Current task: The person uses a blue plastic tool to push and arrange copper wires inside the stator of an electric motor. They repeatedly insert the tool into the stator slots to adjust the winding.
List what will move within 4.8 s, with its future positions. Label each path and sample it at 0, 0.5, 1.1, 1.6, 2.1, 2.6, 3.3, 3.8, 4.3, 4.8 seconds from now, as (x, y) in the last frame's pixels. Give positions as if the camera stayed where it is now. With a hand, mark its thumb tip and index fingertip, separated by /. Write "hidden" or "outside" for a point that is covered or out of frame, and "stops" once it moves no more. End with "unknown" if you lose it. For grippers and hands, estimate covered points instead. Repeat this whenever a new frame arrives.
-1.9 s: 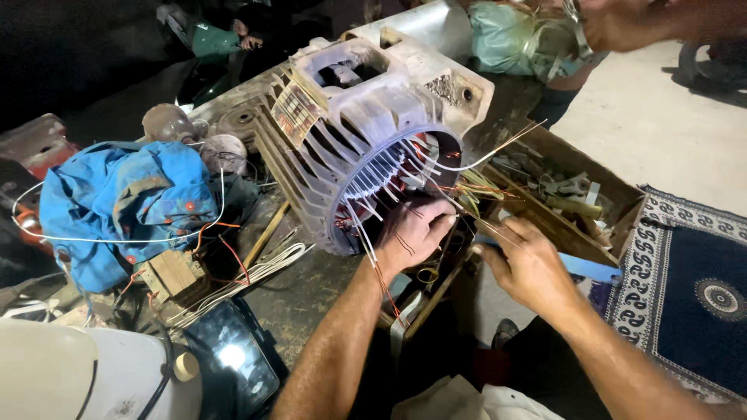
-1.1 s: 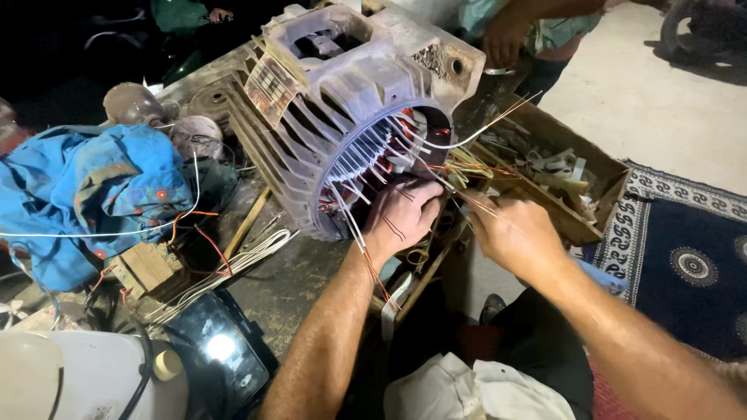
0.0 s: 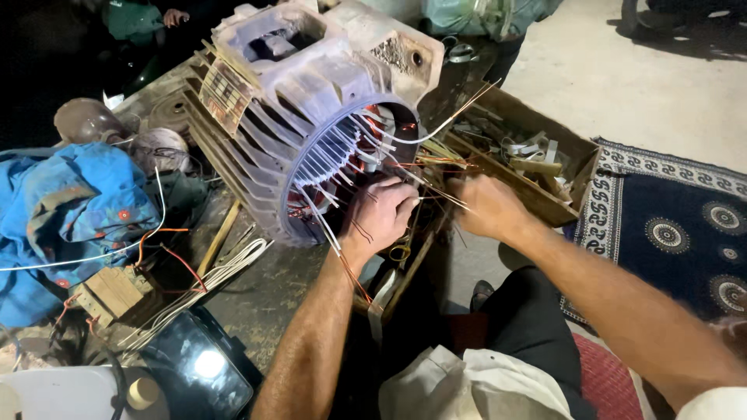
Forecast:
blue flat blade tool: (524, 258) (500, 271) (534, 271) (504, 252) (554, 259) (523, 264) (459, 227) (435, 202) (481, 223) (502, 183)
white-sleeved copper wire lead: (420, 198) (415, 199) (421, 204) (419, 207) (420, 211) (419, 214) (418, 193) (419, 200) stops
right hand: (466, 211)/(458, 194) (433, 207)/(424, 190) (460, 218)/(454, 213) (427, 210)/(433, 213) (470, 222)/(465, 224) (441, 231)/(438, 230) (458, 236)/(451, 217) (424, 211)/(432, 203) (472, 226)/(479, 222) (421, 214)/(435, 207)

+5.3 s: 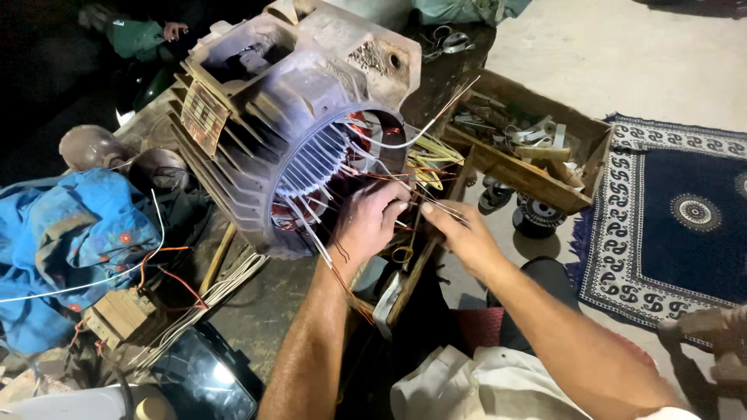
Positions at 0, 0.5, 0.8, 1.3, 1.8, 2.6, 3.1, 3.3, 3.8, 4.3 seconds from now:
blue flat blade tool: (493, 235) (490, 284) (437, 291) (496, 297) (458, 277) (511, 168) (539, 193) (474, 236) (446, 283) (541, 201)
right hand: (428, 208)/(426, 220) (476, 214)/(472, 239) (422, 196)/(415, 225) (469, 221)/(467, 240) (442, 205)/(441, 223) (425, 220)/(435, 201) (468, 247)/(477, 235) (456, 245)/(459, 246) (429, 208)/(426, 225) (437, 224)/(457, 205)

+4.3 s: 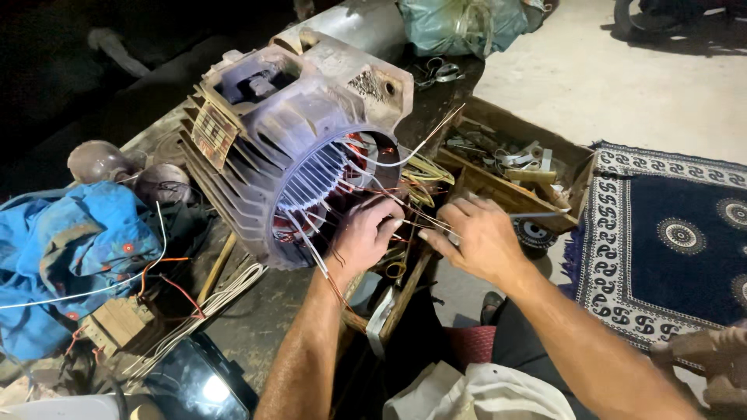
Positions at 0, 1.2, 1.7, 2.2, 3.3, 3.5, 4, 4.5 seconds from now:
blue flat blade tool: (523, 216) (530, 286) (469, 304) (443, 295) (462, 249) (446, 299) (468, 293) (526, 259)
right hand: (428, 237)/(446, 220) (450, 258)/(464, 243) (428, 240)/(430, 252) (427, 223)/(427, 238) (448, 255)/(458, 263) (422, 232)/(418, 258) (469, 220)/(465, 238) (442, 233)/(433, 206)

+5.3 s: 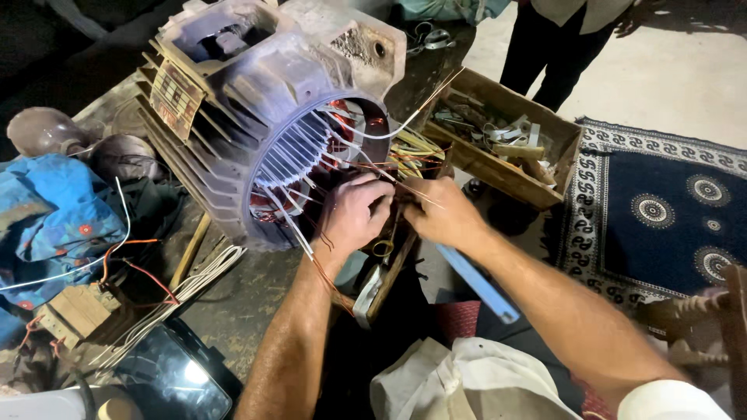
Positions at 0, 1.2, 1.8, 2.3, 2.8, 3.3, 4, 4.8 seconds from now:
blue flat blade tool: (473, 278) (507, 268) (508, 280) (506, 260) (503, 241) (419, 216) (485, 229) (527, 176)
white-sleeved copper wire lead: (397, 198) (398, 206) (399, 199) (390, 182) (400, 192) (399, 197) stops
right hand: (411, 209)/(399, 188) (445, 217)/(433, 204) (462, 223)/(454, 214) (414, 203)/(406, 179) (477, 203)/(473, 193) (411, 230)/(414, 209) (414, 206)/(419, 210) (435, 234)/(448, 225)

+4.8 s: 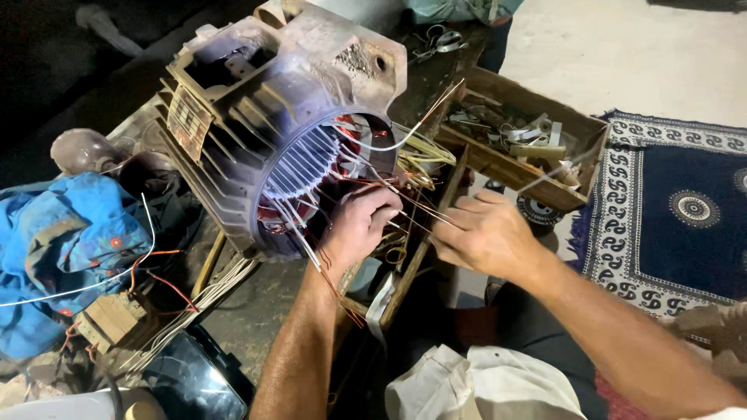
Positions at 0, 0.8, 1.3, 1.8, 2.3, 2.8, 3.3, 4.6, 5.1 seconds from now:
blue flat blade tool: (535, 184) (433, 272) (510, 206) (541, 250) (536, 266) (525, 272) (522, 278) (427, 248) (465, 237)
white-sleeved copper wire lead: (403, 212) (402, 208) (407, 211) (410, 206) (372, 231) (370, 232) (368, 231) (398, 225) (396, 218)
left hand: (394, 209)/(396, 203) (391, 208)/(398, 203) (396, 212)/(402, 204) (405, 207)/(401, 196) (356, 218)/(359, 210) (349, 217)/(348, 207) (347, 211)/(348, 200) (391, 225)/(391, 218) (383, 225)/(391, 216)
right hand: (441, 245)/(453, 236) (429, 215)/(424, 231) (417, 228)/(430, 208) (473, 247)/(477, 237) (483, 257)/(489, 250) (451, 264)/(456, 251) (442, 268)/(448, 251) (418, 261)/(427, 256) (407, 222)/(406, 232)

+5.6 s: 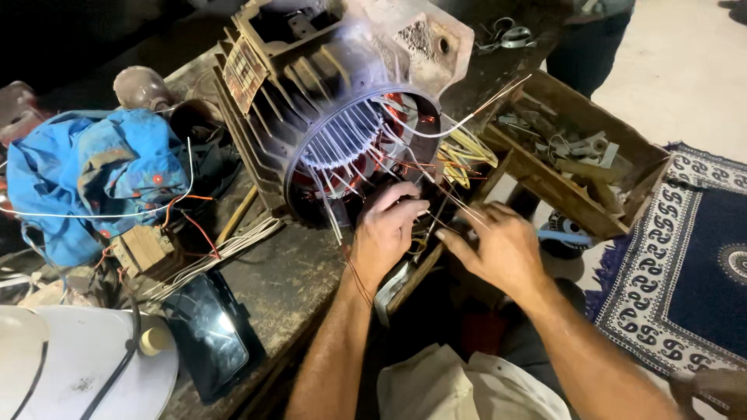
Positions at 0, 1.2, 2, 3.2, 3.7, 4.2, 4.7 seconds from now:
blue flat blade tool: (549, 234) (470, 288) (537, 227) (431, 276) (487, 259) (554, 240) (543, 281)
white-sleeved copper wire lead: (430, 212) (431, 212) (429, 209) (431, 207) (432, 210) (432, 210) (396, 206)
left hand: (413, 211)/(425, 203) (417, 210)/(424, 204) (419, 208)/(426, 199) (420, 206)/(423, 198) (417, 210)/(424, 200) (418, 208)/(425, 199) (382, 188)/(388, 177)
right hand: (442, 235)/(464, 215) (476, 231)/(470, 238) (437, 217)/(452, 205) (443, 204)/(426, 222) (484, 224)/(481, 230) (460, 244)/(469, 238) (531, 286)/(541, 274)

